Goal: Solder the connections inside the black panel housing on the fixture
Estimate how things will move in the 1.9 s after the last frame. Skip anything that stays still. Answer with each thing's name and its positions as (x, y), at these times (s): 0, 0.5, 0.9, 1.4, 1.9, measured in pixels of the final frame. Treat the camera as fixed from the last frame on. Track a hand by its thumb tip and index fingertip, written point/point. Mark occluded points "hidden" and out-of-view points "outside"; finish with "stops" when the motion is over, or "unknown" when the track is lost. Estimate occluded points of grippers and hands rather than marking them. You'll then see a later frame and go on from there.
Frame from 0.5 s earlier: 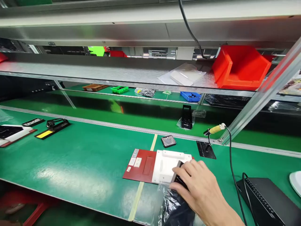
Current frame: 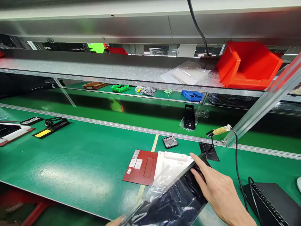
black panel housing: (172, 201) (168, 164) (159, 169) (158, 168) (161, 167)
clear plastic bag: (160, 201) (123, 147) (131, 146) (132, 143) (132, 143)
right hand: (196, 172)/(194, 155) (203, 164)/(201, 159) (194, 165)/(192, 156) (185, 161)/(188, 156) (187, 168)/(188, 159)

